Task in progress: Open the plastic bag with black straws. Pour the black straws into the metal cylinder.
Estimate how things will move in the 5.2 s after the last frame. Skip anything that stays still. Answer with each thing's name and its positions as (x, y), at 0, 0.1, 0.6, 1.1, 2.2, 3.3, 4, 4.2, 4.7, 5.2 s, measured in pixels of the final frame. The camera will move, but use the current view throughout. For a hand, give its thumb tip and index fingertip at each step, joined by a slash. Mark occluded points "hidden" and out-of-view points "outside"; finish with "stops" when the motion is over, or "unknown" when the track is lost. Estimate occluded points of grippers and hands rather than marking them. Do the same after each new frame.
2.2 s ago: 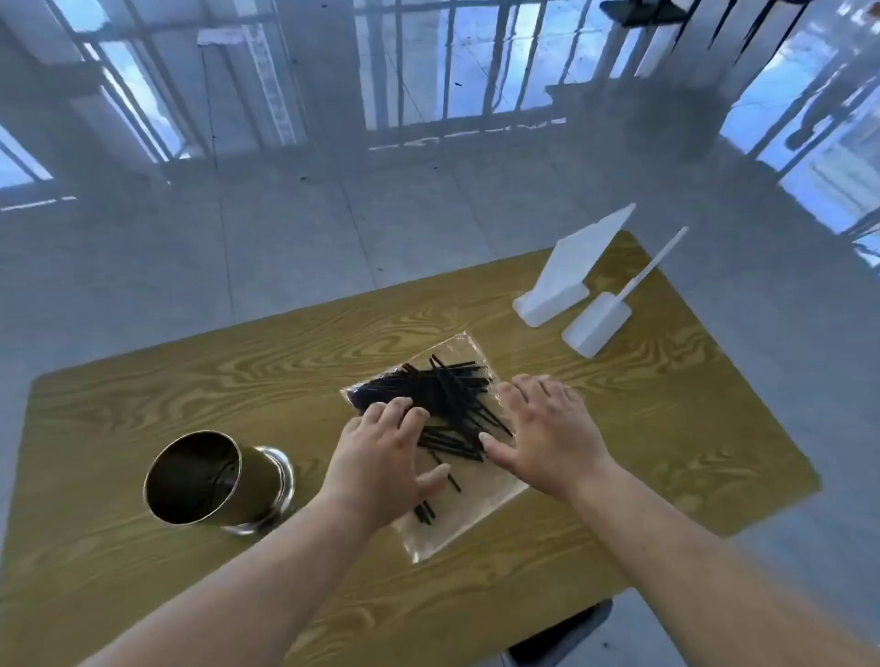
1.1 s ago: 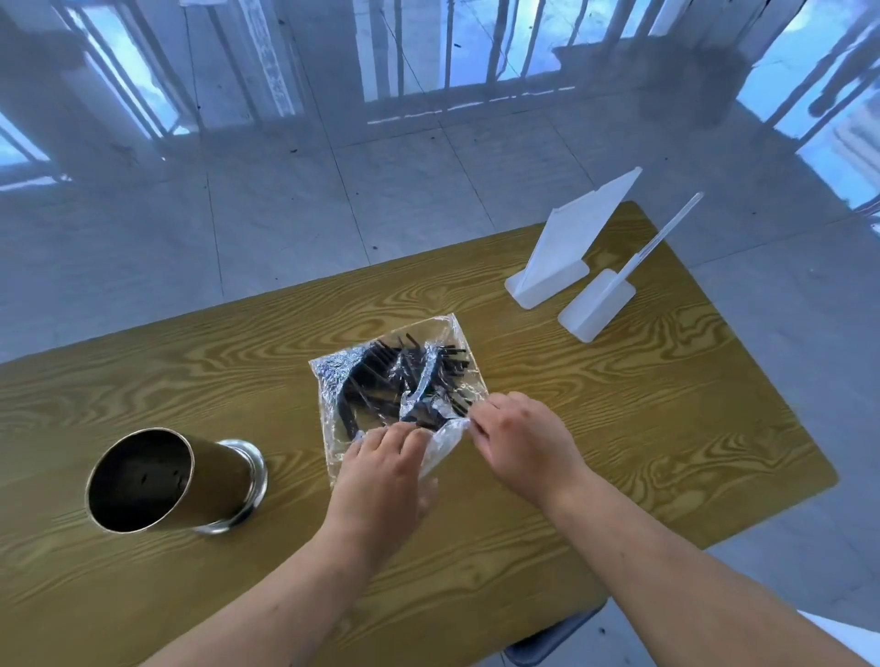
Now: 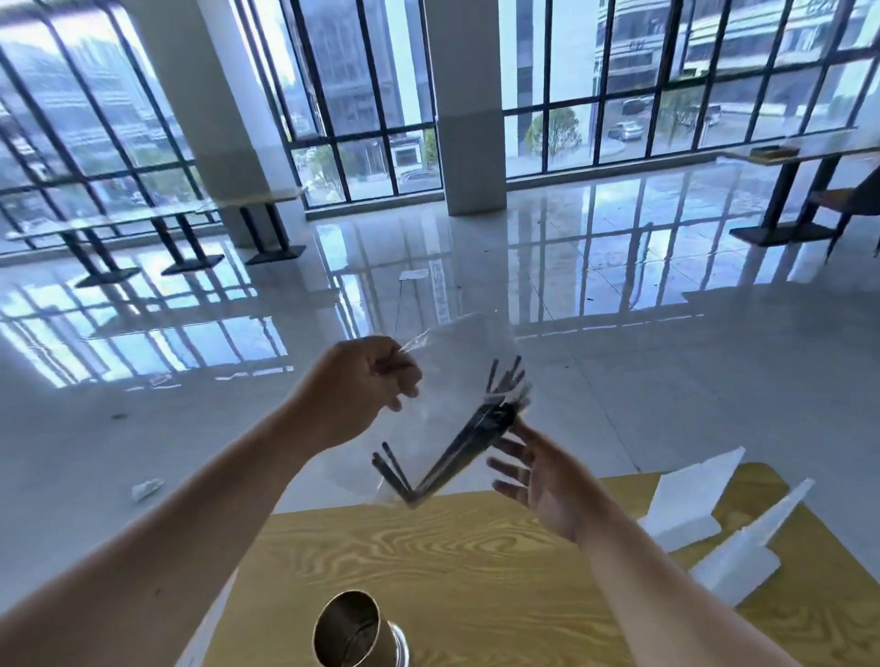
clear plastic bag: (440, 408) (413, 402) (329, 409) (276, 419) (330, 431) (294, 462) (392, 487) (399, 487) (365, 455) (385, 482)
large bundle of black straws: (465, 447) (452, 434) (355, 445) (352, 445) (345, 502) (331, 523) (453, 549) (459, 551) (429, 516) (414, 541)
left hand: (409, 379)/(409, 384) (373, 369)/(377, 371) (278, 366)/(282, 372) (171, 371)/(174, 380) (234, 388)/(231, 394) (224, 404)/(215, 404) (268, 442)/(277, 442) (280, 439)/(283, 444) (226, 385)/(238, 413) (266, 432)/(277, 435)
right hand: (513, 423)/(499, 426) (501, 411)/(491, 407) (385, 420)/(362, 430) (374, 418)/(367, 422) (466, 379)/(456, 390) (381, 394)/(365, 409) (500, 437)/(492, 450) (508, 437)/(497, 449) (480, 388)/(467, 400) (505, 415)/(492, 425)

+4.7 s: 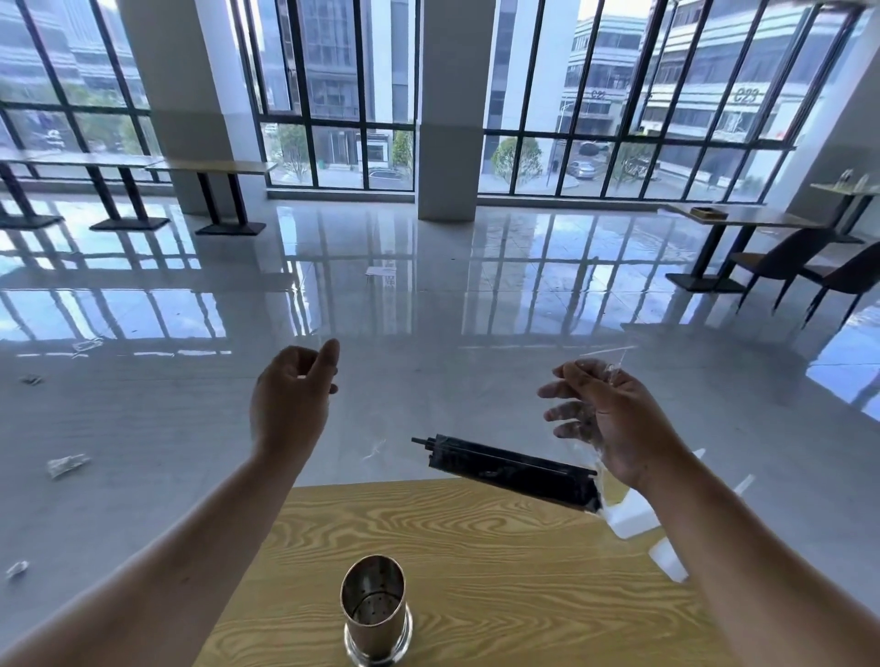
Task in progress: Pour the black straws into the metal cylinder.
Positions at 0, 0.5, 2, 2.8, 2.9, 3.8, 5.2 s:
clear plastic bag: (465, 415) (477, 441) (424, 497) (385, 489) (387, 487) (383, 477) (388, 457)
large bundle of black straws: (513, 472) (492, 494) (486, 547) (376, 589) stops
left hand: (332, 342)/(329, 371) (377, 387)/(379, 393) (341, 557)/(345, 564) (323, 573)/(332, 580) (324, 564)/(332, 575) (321, 565)/(332, 573) (311, 555)/(322, 559)
right hand: (566, 368)/(556, 376) (569, 394)/(558, 402) (471, 441)/(471, 449) (403, 426)/(402, 438) (407, 422)/(407, 433) (407, 415)/(397, 430) (412, 388)/(407, 400)

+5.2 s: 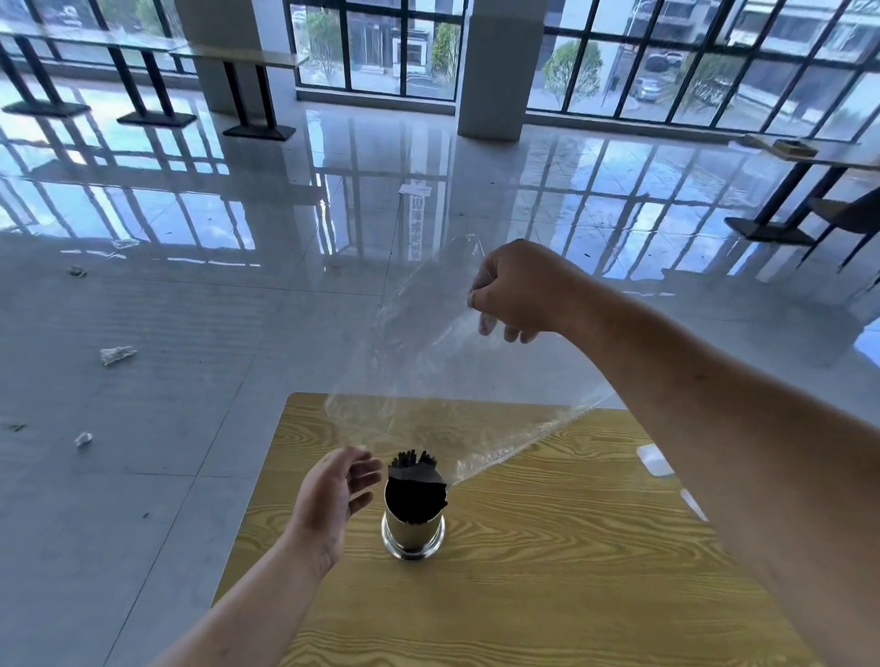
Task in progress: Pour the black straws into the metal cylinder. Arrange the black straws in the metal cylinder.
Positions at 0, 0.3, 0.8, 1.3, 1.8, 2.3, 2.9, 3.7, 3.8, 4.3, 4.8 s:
clear plastic bag: (447, 369) (480, 362) (544, 344) (570, 342) (578, 356) (584, 359) (602, 377) (632, 402) (635, 411) (655, 422) (649, 458)
left hand: (362, 455)/(372, 459) (395, 431)/(394, 435) (435, 395)/(410, 399) (460, 368)/(456, 369) (493, 359)/(491, 352) (497, 341)/(503, 336) (516, 330)/(533, 329) (547, 343)/(554, 349) (542, 347)/(554, 355) (548, 370)/(574, 364) (582, 409)/(575, 395)
right hand: (485, 296)/(478, 309) (521, 282)/(519, 297) (623, 281)/(615, 291) (656, 326)/(644, 327) (658, 354)/(649, 347) (688, 372)/(677, 367) (663, 403)/(664, 392) (679, 377)/(683, 379) (689, 385)/(684, 384) (727, 421)/(717, 410) (714, 421)/(688, 428)

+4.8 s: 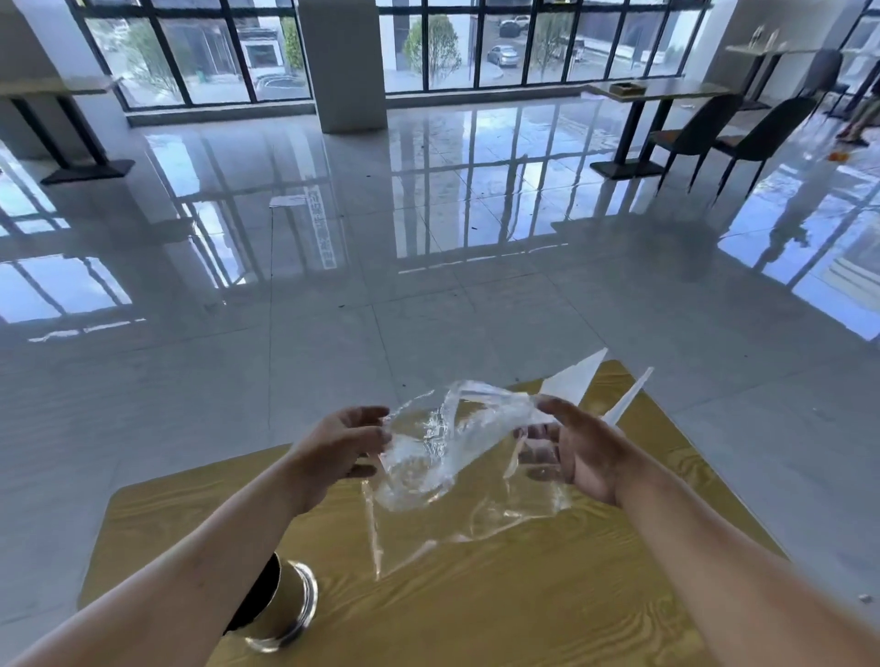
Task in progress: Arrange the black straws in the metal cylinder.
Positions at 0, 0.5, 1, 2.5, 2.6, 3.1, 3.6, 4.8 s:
clear plastic bag: (461, 474) (462, 508) (448, 535) (440, 542) stops
small bunch of black straws: hidden hidden hidden hidden hidden (156, 562) (182, 491) hidden
left hand: (391, 436)/(392, 417) (400, 483)/(401, 448) (416, 516)/(386, 478) (214, 571)/(208, 569) (210, 571)/(205, 573) (155, 530)/(151, 533) (99, 516)/(103, 514) (223, 539)/(225, 536)
right hand: (529, 405)/(516, 415) (520, 496)/(522, 469) (488, 500)/(499, 465) (239, 572)/(241, 548) (238, 572)/(239, 552) (256, 547)/(248, 548) (164, 529)/(197, 514) (251, 549)/(259, 550)

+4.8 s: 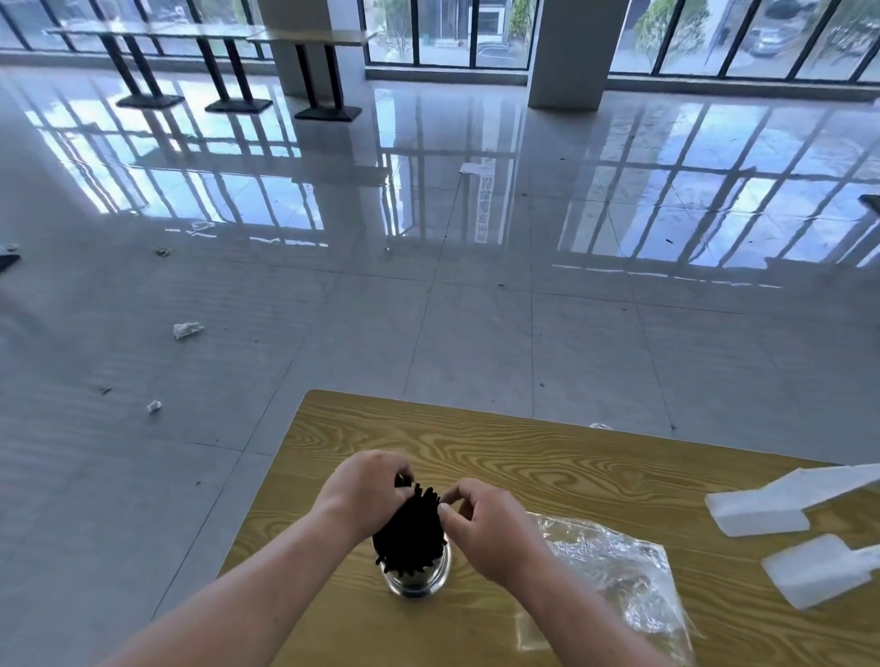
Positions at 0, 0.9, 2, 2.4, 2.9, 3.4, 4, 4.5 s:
small bunch of black straws: hidden hidden hidden (366, 480) (420, 471) hidden hidden hidden
left hand: (409, 483)/(410, 480) (325, 433)/(327, 431) (397, 552)/(404, 550) (367, 454)/(367, 450) (353, 457)/(362, 453) (384, 524)/(378, 526) (430, 547)/(437, 532) (413, 530)/(423, 514)
right hand: (439, 508)/(442, 511) (388, 422)/(373, 457) (434, 528)/(434, 532) (452, 507)/(443, 521) (412, 472)/(410, 492) (394, 497)/(412, 510) (462, 527)/(465, 542) (444, 524)/(446, 537)

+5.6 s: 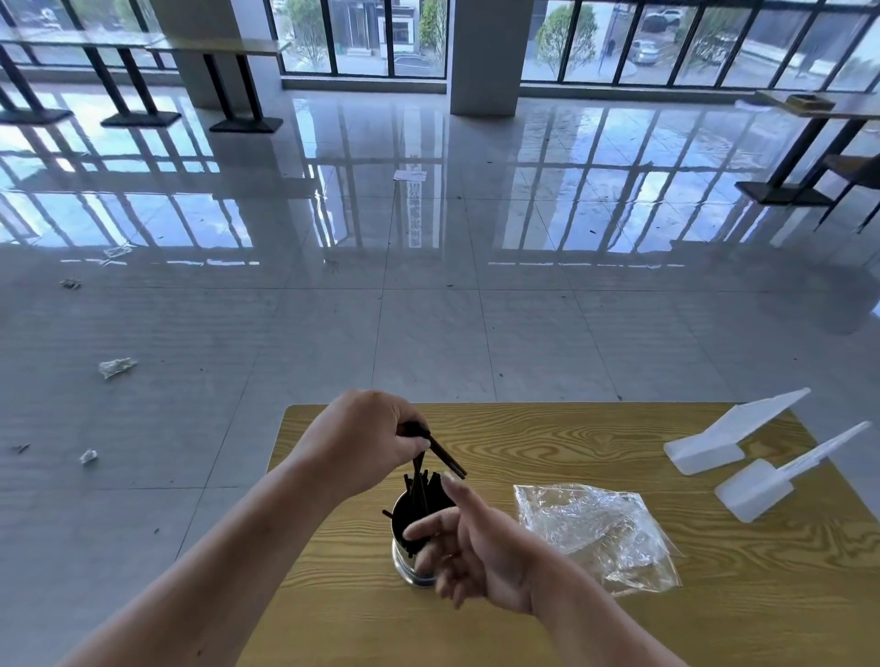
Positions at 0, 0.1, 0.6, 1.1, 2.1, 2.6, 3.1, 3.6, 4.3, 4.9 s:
small bunch of black straws: (426, 444) (425, 440) (460, 456) (468, 441) hidden hidden hidden hidden hidden hidden
single black straw: hidden hidden hidden hidden (434, 647) (434, 647) (440, 664) (556, 474) hidden hidden
left hand: (427, 439)/(428, 433) (430, 441)/(432, 435) (427, 532)/(446, 506) (391, 498)/(384, 482) (431, 490)/(423, 464) (430, 503)/(422, 470) (431, 515)/(423, 477) (424, 510)/(421, 482) (439, 491)/(425, 457) (428, 481)/(430, 475)
right hand: (440, 474)/(407, 542) (453, 450)/(388, 521) (442, 427)/(435, 441) (446, 427)/(465, 469) (445, 480)/(442, 492) (475, 559)/(478, 561) (483, 657)/(475, 650) (525, 497)/(532, 510) (456, 503)/(454, 507) (456, 501)/(459, 508)

